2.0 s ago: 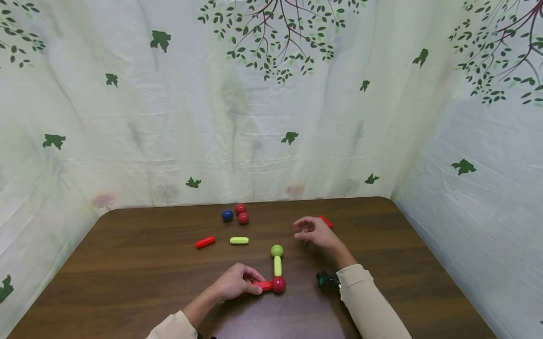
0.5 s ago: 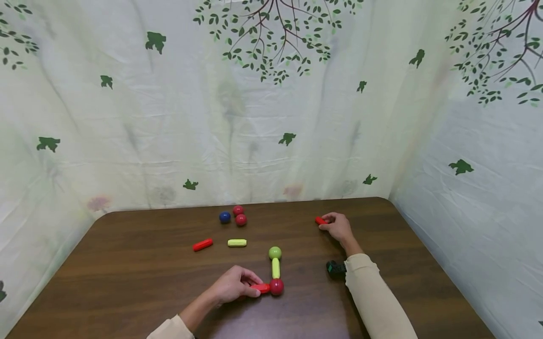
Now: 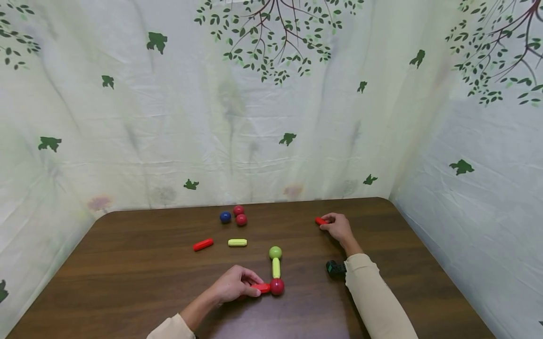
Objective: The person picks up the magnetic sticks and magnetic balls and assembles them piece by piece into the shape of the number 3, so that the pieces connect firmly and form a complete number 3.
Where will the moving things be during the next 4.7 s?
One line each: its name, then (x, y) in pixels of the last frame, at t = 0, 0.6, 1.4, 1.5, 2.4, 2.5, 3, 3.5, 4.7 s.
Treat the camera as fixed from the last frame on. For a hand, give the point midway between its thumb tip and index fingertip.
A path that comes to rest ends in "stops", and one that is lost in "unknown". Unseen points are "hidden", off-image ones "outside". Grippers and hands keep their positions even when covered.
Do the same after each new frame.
red magnetic stick: (322, 221) (320, 221) (302, 228) (299, 228) (277, 234) (275, 234) stops
right hand: (314, 223) (310, 221) (293, 223) (290, 223) (267, 229) (265, 230) stops

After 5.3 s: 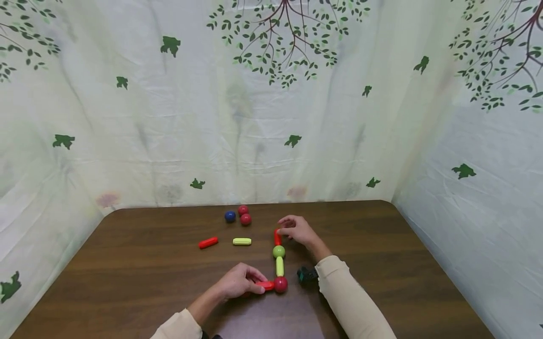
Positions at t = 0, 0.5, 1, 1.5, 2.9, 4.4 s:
red magnetic ball: (246, 219) (246, 219) (246, 219) (247, 225) (274, 218) (277, 226)
right hand: (270, 227) (257, 217) (239, 222) (238, 226) (264, 219) (268, 223)

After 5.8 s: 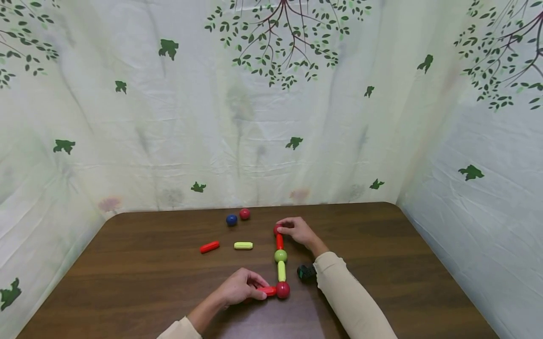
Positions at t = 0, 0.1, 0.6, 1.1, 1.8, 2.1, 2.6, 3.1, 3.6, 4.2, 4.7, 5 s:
yellow-green magnetic stick: (243, 246) (243, 246) (243, 246) (243, 246) (243, 246) (243, 246) (243, 246) (243, 246) (243, 246) (246, 245) (247, 244) (253, 238)
left hand: (260, 293) (260, 293) (260, 293) (260, 292) (260, 293) (260, 292) (261, 292) (261, 292) (247, 257) (242, 246) (242, 244) (248, 240)
right hand: (269, 227) (269, 227) (270, 226) (276, 233) (271, 241) stops

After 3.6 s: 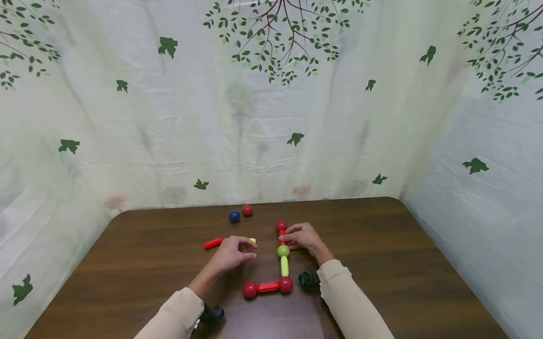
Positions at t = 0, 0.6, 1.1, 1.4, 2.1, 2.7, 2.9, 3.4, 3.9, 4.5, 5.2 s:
yellow-green magnetic stick: (252, 241) (249, 242) (249, 240) (256, 235) (266, 226) stops
left hand: (249, 253) (245, 242) (245, 240) (251, 236) (261, 228) (264, 229) (263, 229) (264, 227) (234, 211) (232, 217) (233, 221)

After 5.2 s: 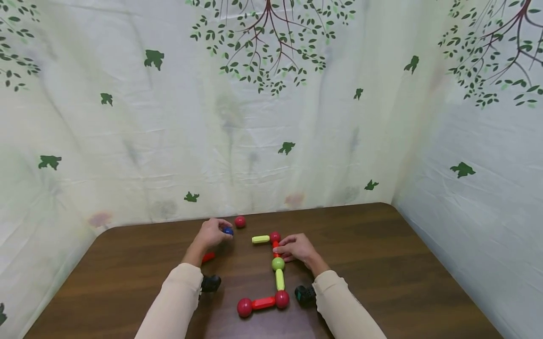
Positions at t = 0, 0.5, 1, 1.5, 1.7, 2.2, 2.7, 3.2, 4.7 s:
blue magnetic ball: (227, 232) (237, 241) (240, 243) (242, 241) (241, 241) (244, 241) stops
left hand: (225, 233) (233, 240) (235, 243) (236, 242) (236, 242) (238, 242) (240, 242) (233, 239) (201, 258)

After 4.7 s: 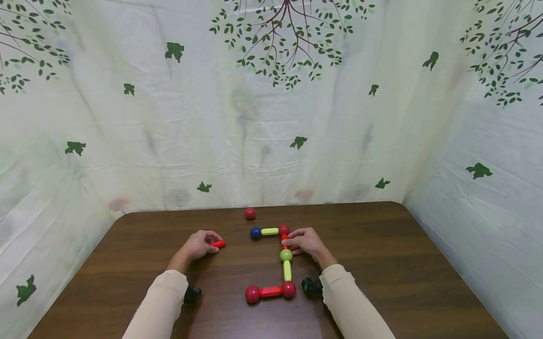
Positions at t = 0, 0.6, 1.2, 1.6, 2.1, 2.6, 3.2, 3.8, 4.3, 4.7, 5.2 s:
red magnetic stick: (217, 245) (226, 247) (248, 252) (260, 255) (267, 254) (274, 256) stops
left hand: (212, 246) (222, 249) (241, 254) (254, 256) (262, 257) (267, 257) (268, 257) (261, 248) (244, 220) (244, 210) (242, 217)

